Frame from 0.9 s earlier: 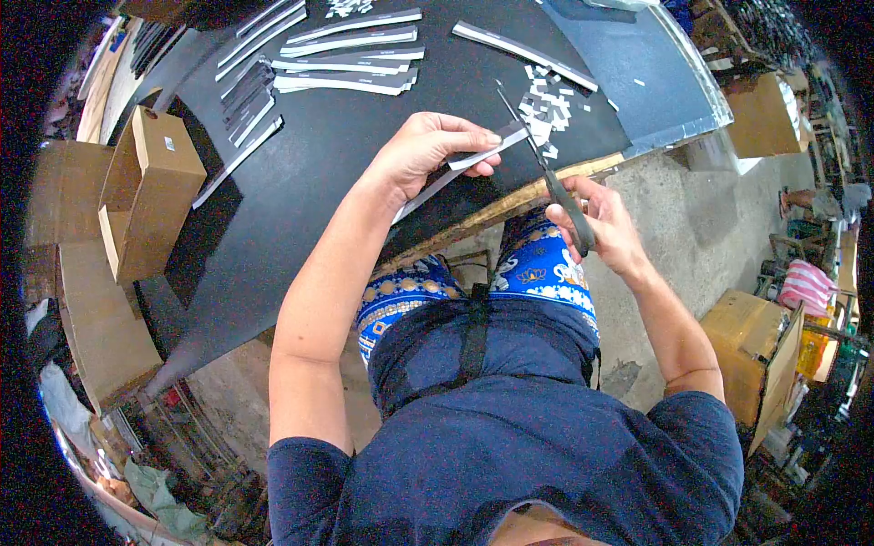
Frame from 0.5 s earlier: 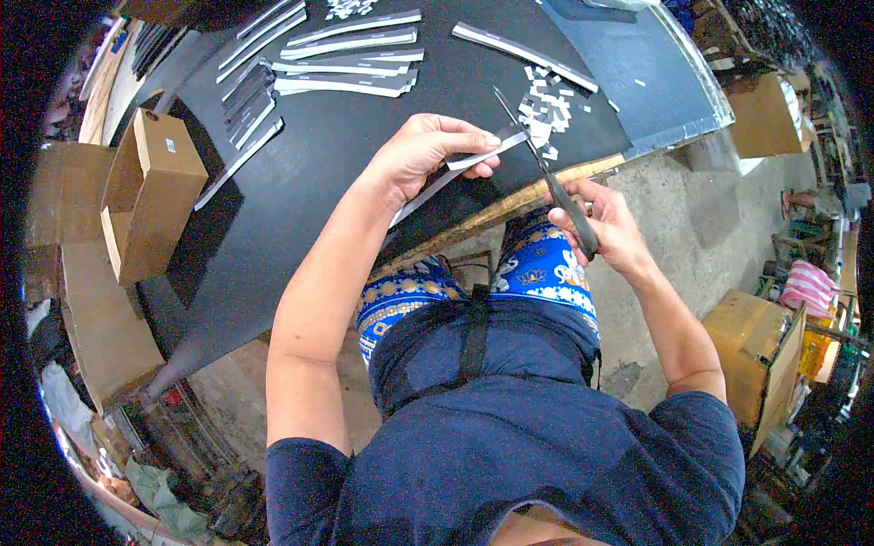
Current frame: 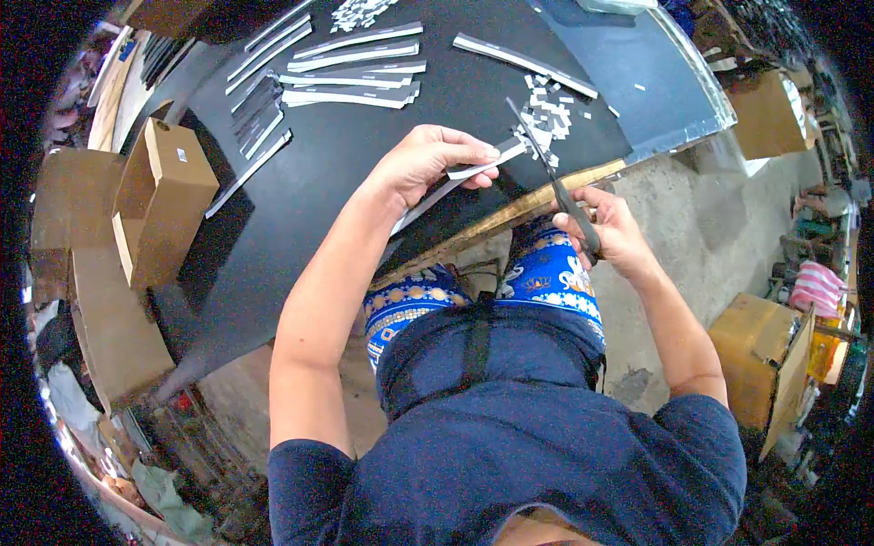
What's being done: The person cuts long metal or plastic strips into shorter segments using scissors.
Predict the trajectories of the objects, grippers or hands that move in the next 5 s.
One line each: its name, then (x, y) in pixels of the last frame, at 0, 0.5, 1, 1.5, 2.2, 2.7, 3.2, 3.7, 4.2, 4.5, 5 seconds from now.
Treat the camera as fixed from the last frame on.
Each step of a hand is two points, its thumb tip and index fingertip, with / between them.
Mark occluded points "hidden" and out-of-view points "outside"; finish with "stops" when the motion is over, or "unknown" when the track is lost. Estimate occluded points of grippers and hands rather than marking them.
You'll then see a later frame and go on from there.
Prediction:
black-handled scissors: (557, 186) (544, 98) (508, 70) (491, 71) (490, 80) (523, 266) (501, 253) stops
long grey and white strips: (462, 175) (468, 171) (439, 177) (433, 195) (432, 207) (405, 216) (420, 229) stops
left hand: (490, 155)/(492, 161) (485, 146)/(486, 146) (447, 160)/(438, 116) (429, 199)/(442, 180) (425, 218)/(441, 192) (405, 216)/(415, 188) (421, 233)/(436, 206) (427, 236)/(443, 206) (431, 228)/(446, 200) stops
right hand: (556, 218)/(554, 209) (505, 144)/(530, 112) (477, 121)/(494, 79) (468, 125)/(480, 88) (475, 133)/(487, 99) (536, 322)/(539, 282) (513, 312)/(519, 277) stops

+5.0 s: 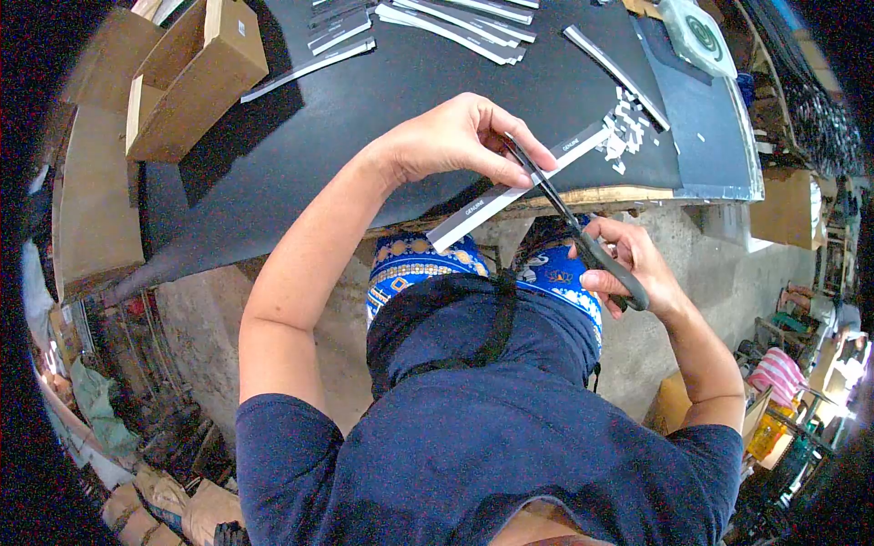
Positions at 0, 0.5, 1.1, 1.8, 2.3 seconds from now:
black-handled scissors: (578, 229) (574, 228) (548, 195) (543, 201) (538, 194)
long grey and white strips: (520, 183) (518, 182) (462, 172) (456, 172) (456, 169)
left hand: (527, 185)/(550, 164) (523, 183)/(543, 165) (507, 147)/(510, 106) (495, 145)/(495, 159) (499, 143)/(497, 155)
right hand: (576, 283)/(579, 257) (568, 279)/(576, 256) (542, 220)/(547, 231) (531, 224)/(541, 229) (519, 212)/(539, 230)

